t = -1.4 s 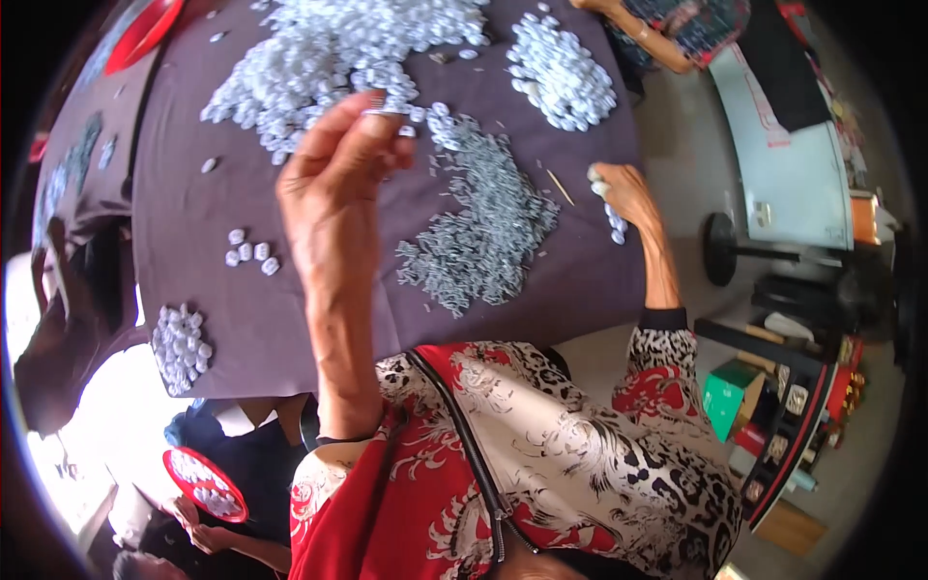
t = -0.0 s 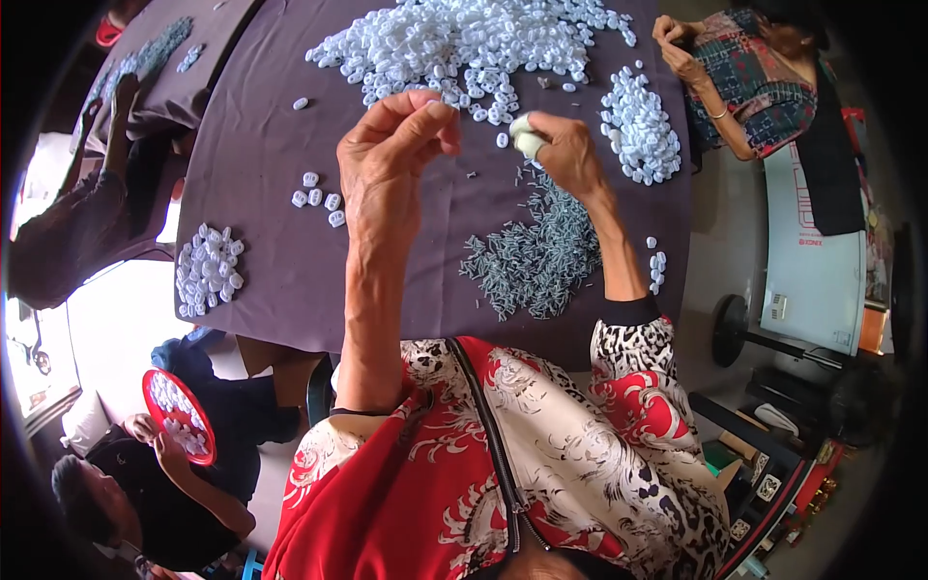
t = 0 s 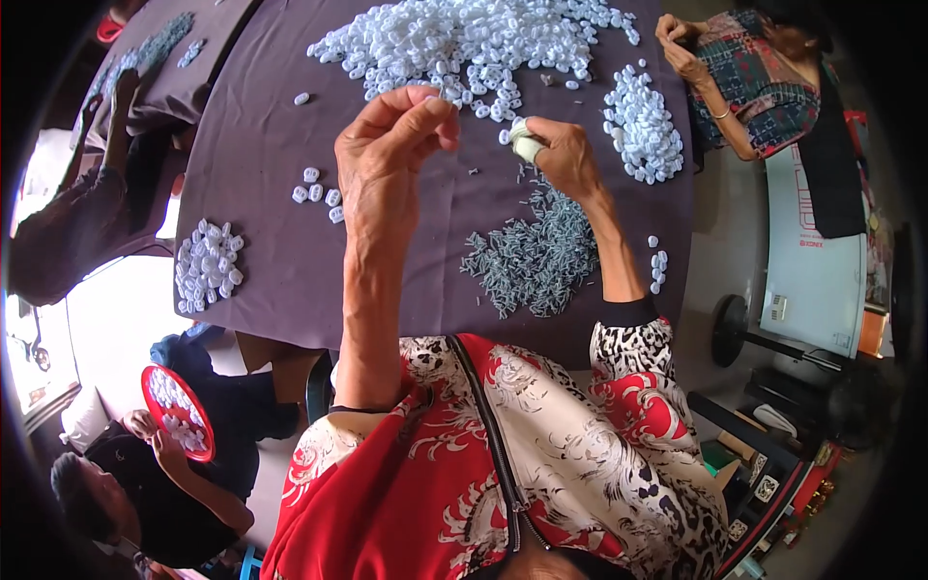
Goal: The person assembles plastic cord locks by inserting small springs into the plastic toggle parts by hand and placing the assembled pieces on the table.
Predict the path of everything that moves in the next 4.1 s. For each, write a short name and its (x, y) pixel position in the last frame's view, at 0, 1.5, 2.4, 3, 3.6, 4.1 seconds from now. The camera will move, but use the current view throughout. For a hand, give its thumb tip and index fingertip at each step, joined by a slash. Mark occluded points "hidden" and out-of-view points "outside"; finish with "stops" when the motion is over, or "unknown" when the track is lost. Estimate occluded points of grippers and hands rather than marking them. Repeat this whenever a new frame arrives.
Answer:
white plastic toggle plunger: (439, 99) (467, 114) (520, 132) (525, 133) (531, 131) hidden
left hand: (439, 104)/(439, 97) (473, 117)/(472, 114) (527, 145)/(523, 127) (530, 140)/(526, 129) (535, 139)/(531, 129) unknown
right hand: (521, 143)/(517, 135) (542, 122)/(519, 129) (561, 130)/(538, 106) (575, 136)/(548, 112) (580, 136)/(558, 112) (584, 139)/(557, 114)

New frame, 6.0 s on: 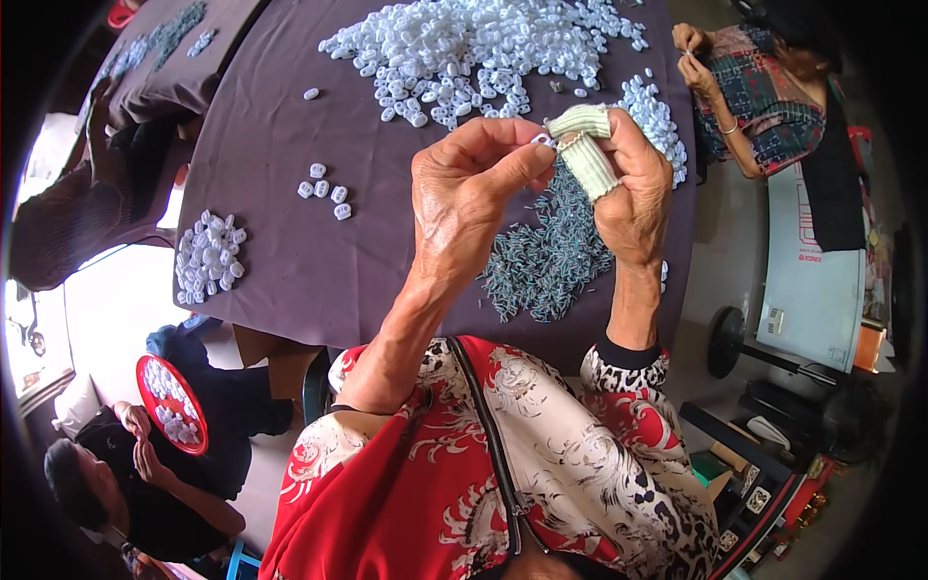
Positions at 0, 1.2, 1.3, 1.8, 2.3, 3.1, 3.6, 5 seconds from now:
white plastic toggle plunger: hidden (511, 128) (512, 130) (511, 127) (517, 130) (463, 105) (480, 115) (545, 142)
white oval cord lock housing: hidden (469, 216) (469, 216) hidden hidden (459, 208) (525, 161) (563, 148)
right hand: (578, 143)/(568, 126) (552, 132)/(533, 108) (549, 132)/(531, 110) (546, 133)/(528, 110) (557, 137)/(538, 108) (469, 208)/(471, 200) (539, 170)/(533, 147) (587, 158)/(571, 128)

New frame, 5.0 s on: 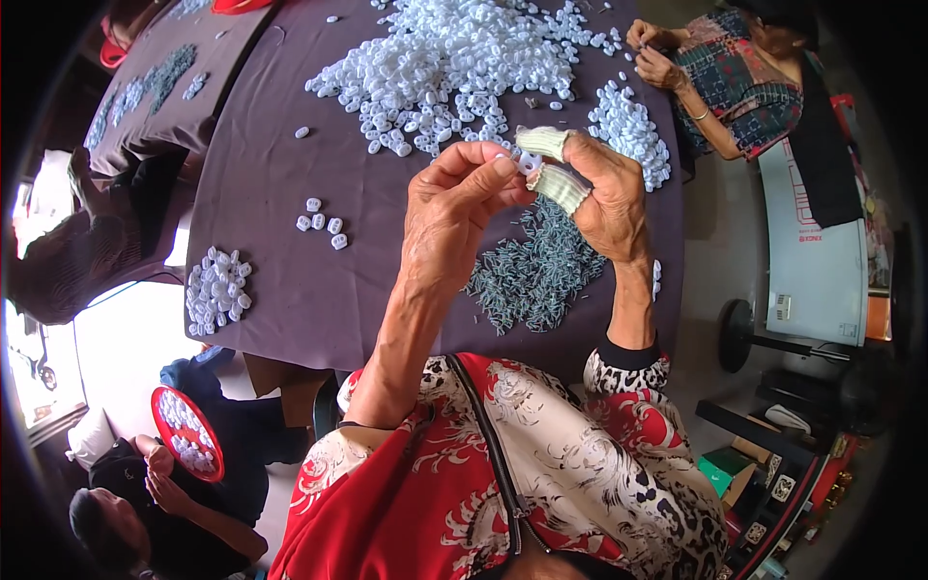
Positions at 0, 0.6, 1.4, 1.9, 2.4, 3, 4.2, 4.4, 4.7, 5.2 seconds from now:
white plastic toggle plunger: (510, 158) (510, 156) (517, 157) (518, 156) (517, 155) (522, 151) (522, 150) (523, 149) (528, 151) (531, 153)
white oval cord lock housing: (528, 161) (527, 152) (535, 142) (532, 139) (530, 141) (530, 143) (531, 149) stops
left hand: (502, 161)/(506, 159) (504, 160)/(510, 157) (523, 159)/(521, 161) (523, 159)/(523, 160) (523, 161)/(521, 160) (527, 159)/(528, 150) (495, 134)/(517, 145) (505, 136)/(521, 146) (512, 140)/(523, 147) (517, 147)/(526, 153)
right hand: (553, 167)/(534, 141) (552, 159)/(533, 134) (562, 141)/(535, 118) (557, 142)/(536, 117) (548, 147)/(534, 120) (558, 151)/(541, 120) (535, 171)/(536, 127) (540, 172)/(538, 129) (549, 172)/(543, 131) (549, 172)/(541, 134)

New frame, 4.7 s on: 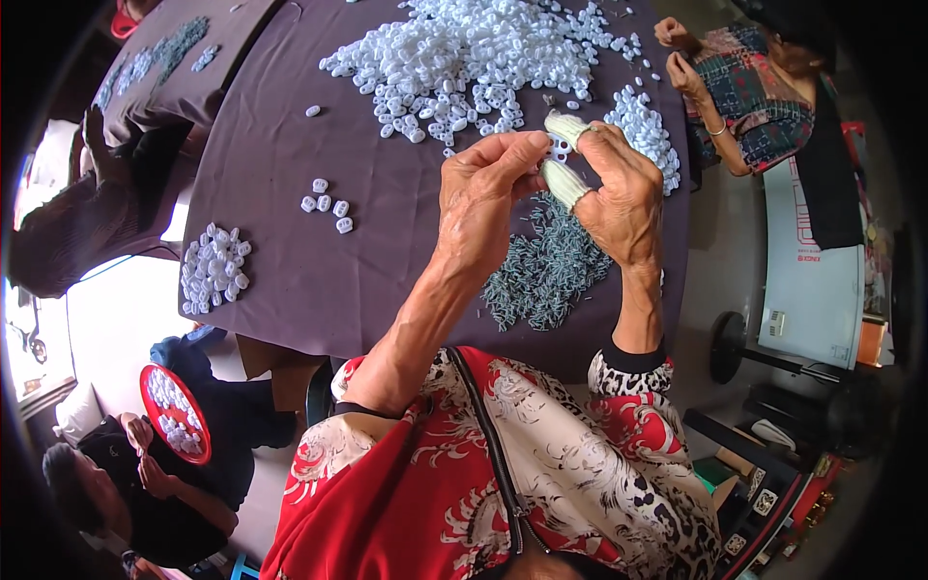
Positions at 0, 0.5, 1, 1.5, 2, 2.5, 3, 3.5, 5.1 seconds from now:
left hand: (537, 136)/(546, 144) (541, 144)/(548, 150) (533, 144)/(542, 150) (539, 147)/(545, 153) (540, 150)/(548, 155) (527, 147)/(537, 150) (540, 159)/(542, 158) (542, 156)/(542, 156) (397, 198)/(393, 190)
right hand: (570, 171)/(568, 130) (569, 171)/(566, 133) (560, 172)/(562, 141) (570, 173)/(565, 146) (573, 172)/(566, 152) (565, 162)/(564, 139) (566, 153)/(561, 145) (564, 153)/(559, 141) (457, 158)/(462, 157)

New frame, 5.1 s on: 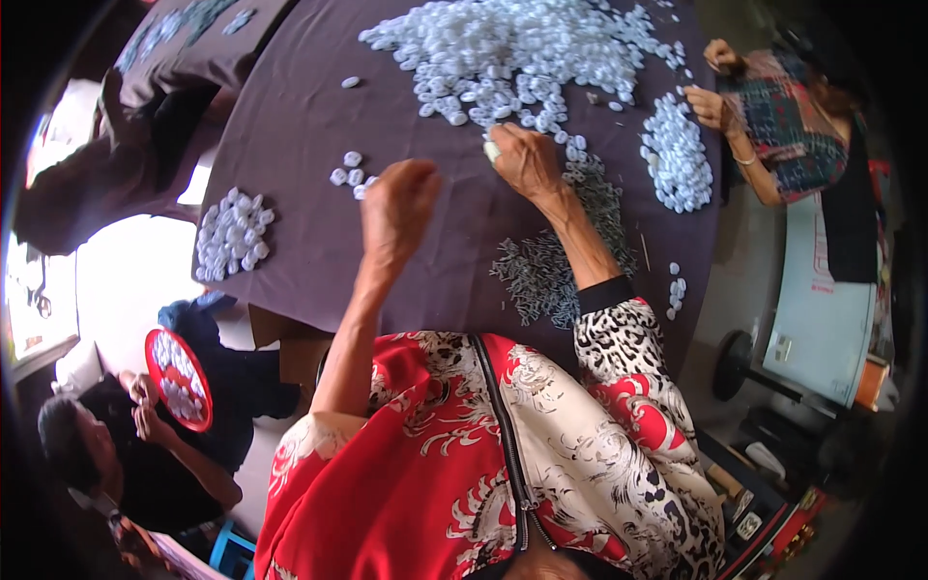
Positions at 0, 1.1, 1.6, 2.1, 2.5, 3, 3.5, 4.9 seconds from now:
white plastic toggle plunger: hidden (563, 182) (574, 150) (550, 101) (551, 120) (610, 133) (626, 145) (610, 143)
small metal spring: hidden hidden hidden hidden hidden hidden (642, 150) (622, 145)
left hand: (433, 178)/(429, 169) (549, 171)/(556, 178) (562, 145)/(568, 147) (546, 105)/(545, 99) (544, 120)/(546, 120) (606, 135)/(604, 131) (619, 152)/(620, 145) (614, 151)/(612, 147)
right hand: (496, 144)/(501, 143) (580, 191)/(571, 165) (602, 155)/(591, 139) (576, 193)/(565, 182) (566, 189)/(564, 186) (652, 141)/(640, 109) (677, 165)/(652, 99) (639, 149)/(630, 108)

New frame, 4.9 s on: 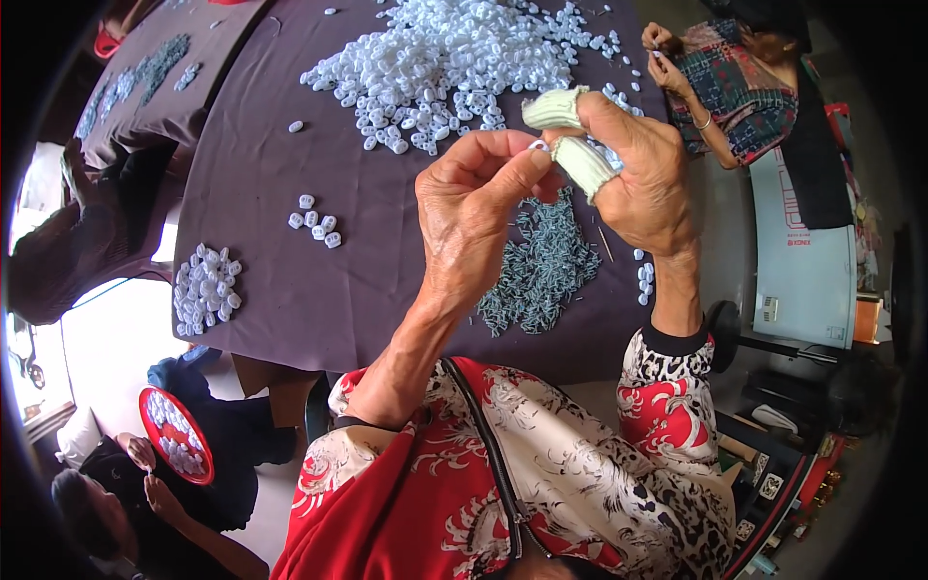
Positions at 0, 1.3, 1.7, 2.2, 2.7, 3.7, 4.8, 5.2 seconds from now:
white plastic toggle plunger: (538, 146) (401, 118) (412, 118) (482, 143) (556, 136) (561, 144) (552, 136) (547, 136)
small metal spring: (550, 146) (413, 114) (426, 117) (494, 136) (571, 132) (577, 140) hidden hidden
white oval cord lock housing: hidden (472, 186) (471, 189) (531, 144) (595, 125) (591, 124) (563, 125) (556, 129)
left hand: (542, 154)/(541, 150) (395, 123)/(404, 109) (412, 117)/(414, 113) (489, 145)/(490, 140) (562, 139)/(560, 132) (569, 152)/(566, 136) (562, 146)/(549, 122) (553, 143)/(542, 129)
right hand: (568, 146)/(552, 108) (497, 148)/(483, 137) (485, 187)/(474, 181) (555, 138)/(531, 133) (620, 134)/(600, 99) (619, 138)/(596, 93) (611, 149)/(577, 107) (588, 146)/(572, 114)

